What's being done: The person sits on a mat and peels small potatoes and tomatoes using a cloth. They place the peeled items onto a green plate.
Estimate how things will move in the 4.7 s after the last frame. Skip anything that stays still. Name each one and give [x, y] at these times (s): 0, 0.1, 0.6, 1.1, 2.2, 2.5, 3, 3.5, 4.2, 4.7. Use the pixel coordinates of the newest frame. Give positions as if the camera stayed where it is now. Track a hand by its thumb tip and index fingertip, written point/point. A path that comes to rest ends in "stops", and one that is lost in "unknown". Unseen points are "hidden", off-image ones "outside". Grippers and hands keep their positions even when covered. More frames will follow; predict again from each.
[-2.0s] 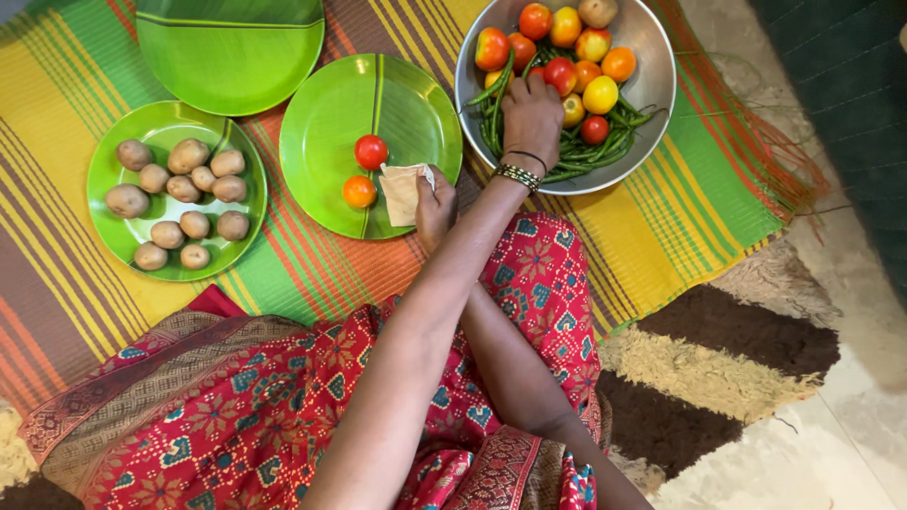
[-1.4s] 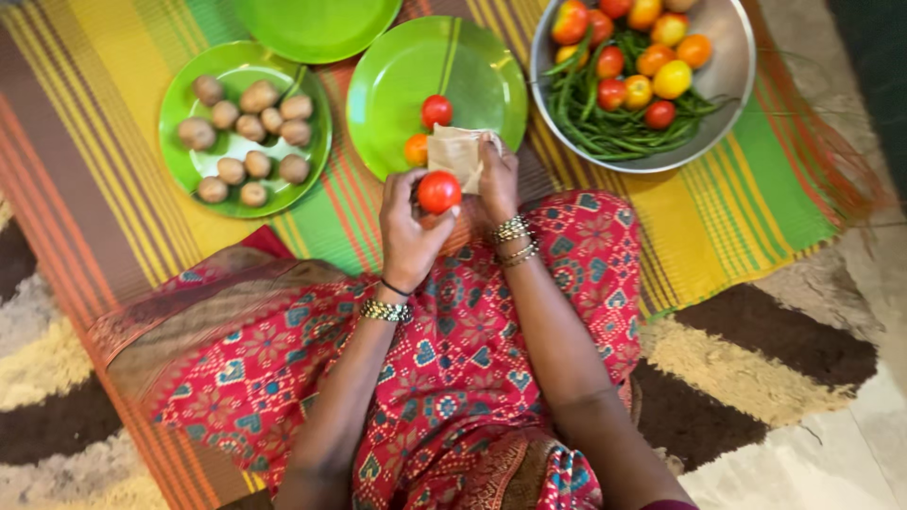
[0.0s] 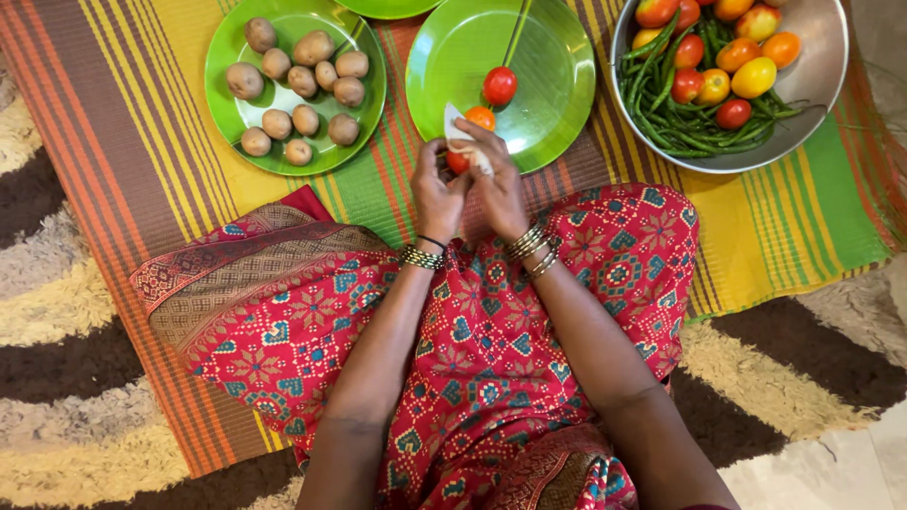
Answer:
round red tomato: [459, 160] [482, 163] [486, 165] [492, 166] [469, 156] [493, 166] [478, 157] [469, 156] [490, 163] [465, 158]
small beige cloth: [466, 139] [485, 133] [489, 133] [494, 131] [488, 142] [491, 132] [487, 134] [487, 140] [491, 133] [484, 143]
left hand: [476, 167]/[452, 140] [493, 176]/[473, 143] [502, 179]/[484, 141] [505, 186]/[489, 140] [486, 170]/[457, 136] [505, 183]/[484, 140] [493, 176]/[466, 138] [487, 172]/[461, 137] [502, 178]/[479, 143] [486, 169]/[458, 139]
right hand: [474, 158]/[456, 144] [498, 140]/[479, 126] [505, 139]/[482, 126] [510, 138]/[489, 123] [494, 143]/[473, 129] [511, 137]/[489, 122] [500, 140]/[479, 126] [495, 143]/[474, 129] [509, 136]/[487, 123] [491, 144]/[469, 130]

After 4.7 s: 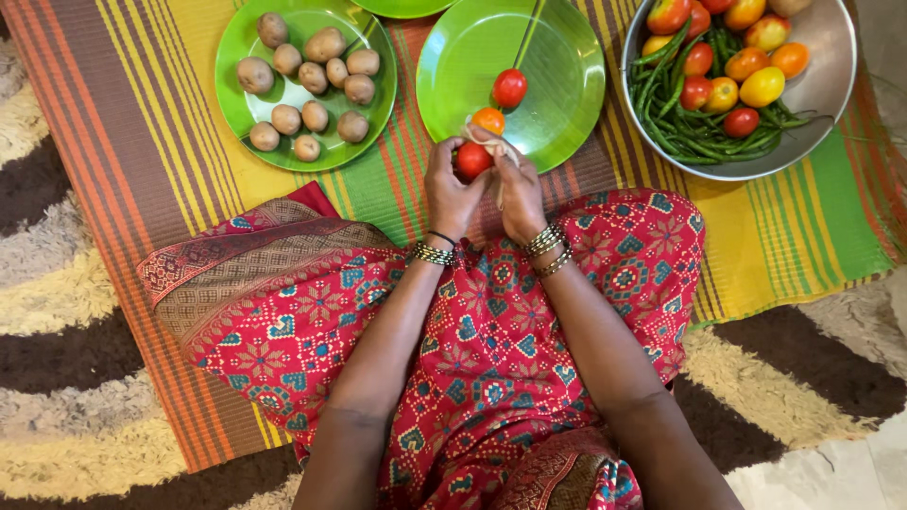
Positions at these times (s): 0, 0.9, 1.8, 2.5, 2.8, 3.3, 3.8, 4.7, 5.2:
round red tomato: [473, 159] [489, 168] [503, 173] [498, 169] [484, 163] [478, 163] stops
left hand: [494, 170]/[467, 139] [505, 180]/[486, 146] [513, 187]/[499, 149] [510, 183]/[491, 148] [504, 178]/[481, 145] [492, 171]/[475, 147] [496, 171]/[474, 142] stops
right hand: [500, 145]/[478, 131] [511, 139]/[488, 129] [518, 138]/[495, 129] [516, 141]/[493, 131] [503, 145]/[483, 133] [486, 161]/[474, 135] [488, 157]/[478, 131] [494, 151]/[481, 127] [488, 155]/[477, 133]

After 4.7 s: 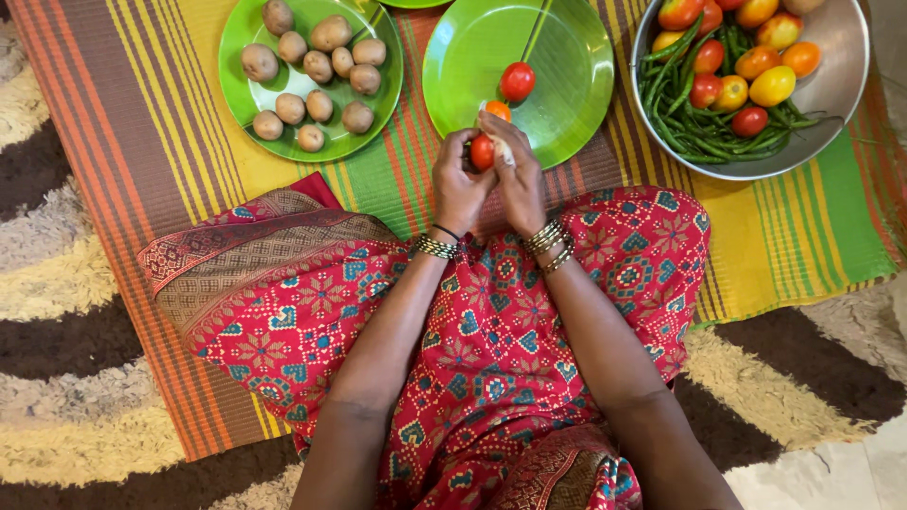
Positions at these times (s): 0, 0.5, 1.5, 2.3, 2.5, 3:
round red tomato: [483, 152] [481, 153] [487, 156] [493, 156] [501, 167] [506, 163]
left hand: [501, 163]/[481, 132] [499, 161]/[480, 133] [503, 166]/[490, 136] [507, 169]/[496, 137] [516, 178]/[504, 143] [516, 179]/[505, 143]
right hand: [500, 145]/[487, 120] [494, 150]/[483, 126] [497, 150]/[486, 125] [506, 141]/[493, 124] [515, 139]/[497, 122] [521, 134]/[498, 124]

